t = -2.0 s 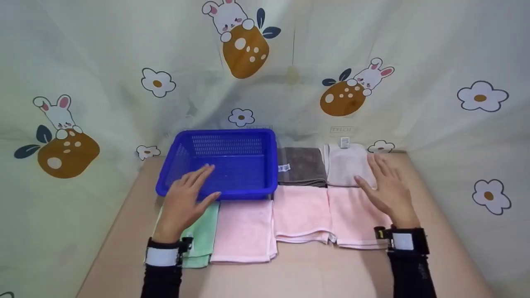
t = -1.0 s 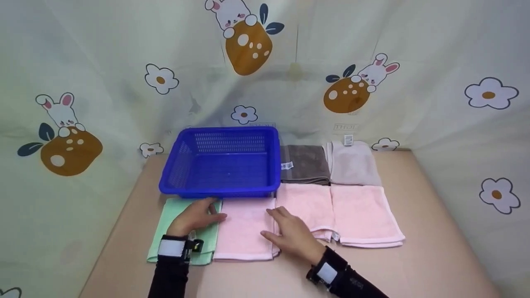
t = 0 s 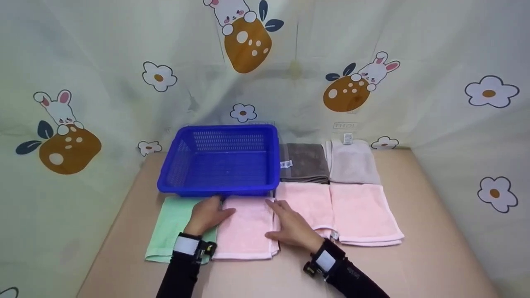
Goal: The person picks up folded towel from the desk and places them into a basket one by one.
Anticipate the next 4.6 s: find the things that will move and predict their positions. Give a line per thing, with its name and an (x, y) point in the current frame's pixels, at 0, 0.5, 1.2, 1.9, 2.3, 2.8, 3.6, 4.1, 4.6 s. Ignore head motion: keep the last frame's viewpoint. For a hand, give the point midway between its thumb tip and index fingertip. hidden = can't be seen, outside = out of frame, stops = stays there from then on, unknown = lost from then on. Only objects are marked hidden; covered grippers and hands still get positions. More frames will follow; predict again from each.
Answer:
folded pink towel: (246, 228) (247, 230) (246, 236) (243, 239) (245, 234) (247, 206) (246, 164) (245, 156) (246, 157)
left hand: (226, 213) (229, 216) (228, 223) (222, 225) (223, 222) (223, 187) (219, 143) (219, 132) (227, 146)
right hand: (263, 219) (265, 212) (261, 220) (259, 216) (260, 215) (266, 189) (265, 148) (262, 136) (264, 138)

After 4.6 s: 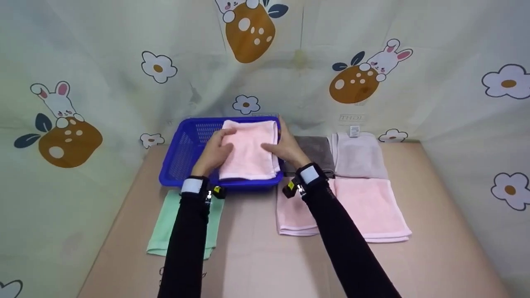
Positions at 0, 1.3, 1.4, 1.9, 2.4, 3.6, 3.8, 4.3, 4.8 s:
folded pink towel: (249, 151) (246, 159) stops
left hand: (230, 140) (228, 162) (226, 165) (225, 167) (224, 169) (225, 169) (226, 168) (227, 147) (153, 175)
right hand: (268, 131) (261, 161) (260, 161) (259, 160) (261, 168) (261, 168) (259, 168) (243, 157) (193, 183)

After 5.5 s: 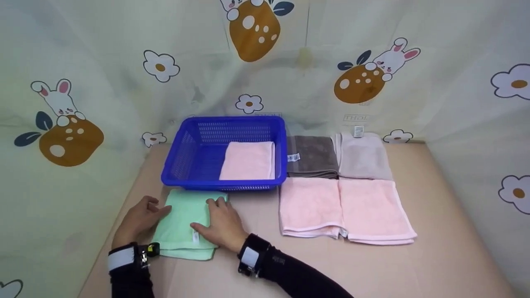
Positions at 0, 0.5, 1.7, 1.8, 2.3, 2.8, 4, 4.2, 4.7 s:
folded green towel: (185, 224) (192, 223) (188, 225) (191, 225) (217, 222) (236, 225) (243, 232) (248, 224) (246, 196)
left hand: (161, 208) (169, 220) (174, 217) (177, 216) (208, 214) (224, 218) (225, 218) (225, 211) (211, 183)
right hand: (197, 216) (209, 212) (208, 215) (210, 215) (234, 213) (251, 216) (255, 216) (256, 209) (253, 180)

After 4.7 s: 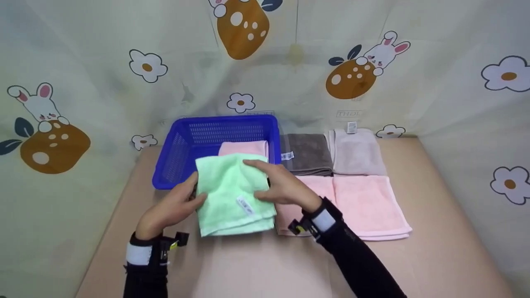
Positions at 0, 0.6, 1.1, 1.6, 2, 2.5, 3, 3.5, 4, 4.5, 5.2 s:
folded green towel: (235, 195) (233, 157) (233, 149) (236, 154) (236, 158) (237, 159) (238, 158) (239, 158) stops
left hand: (204, 185) (203, 152) (204, 145) (207, 149) (214, 165) (217, 169) (218, 169) (217, 170) (217, 170) (219, 166) (252, 156)
right hand: (246, 180) (246, 147) (246, 139) (247, 147) (249, 157) (254, 161) (255, 155) (256, 165) (256, 167) (253, 163) (268, 144)

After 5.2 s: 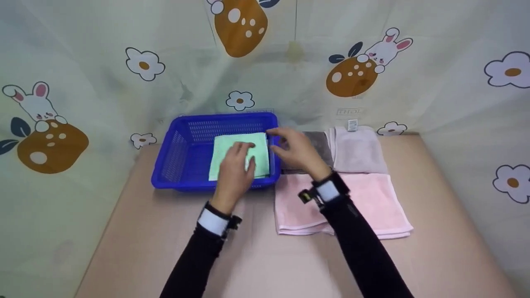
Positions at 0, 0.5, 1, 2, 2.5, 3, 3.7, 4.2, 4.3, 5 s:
folded pink towel: (298, 206) (298, 206) (298, 206) (314, 202) (313, 202) (315, 204) (330, 196) (326, 187) (327, 183) (302, 174)
left hand: (251, 155) (282, 206) (278, 207) (279, 218) (280, 218) (281, 212) (287, 213) (283, 199) (283, 199) (261, 188)
right hand: (266, 143) (314, 166) (318, 183) (317, 187) (316, 183) (317, 183) (327, 177) (327, 167) (327, 166) (313, 155)

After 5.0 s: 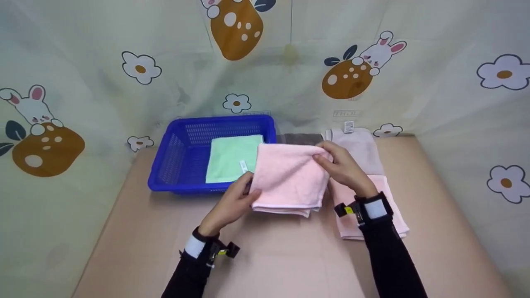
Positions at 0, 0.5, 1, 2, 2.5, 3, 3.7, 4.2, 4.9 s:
folded pink towel: (289, 178) (264, 158) (244, 152) (237, 158) stops
left hand: (258, 190) (228, 172) (213, 167) (208, 172) (211, 178) (213, 174) (211, 178) stops
right hand: (309, 157) (281, 134) (262, 129) (249, 145) (254, 153) (253, 150) (252, 155) stops

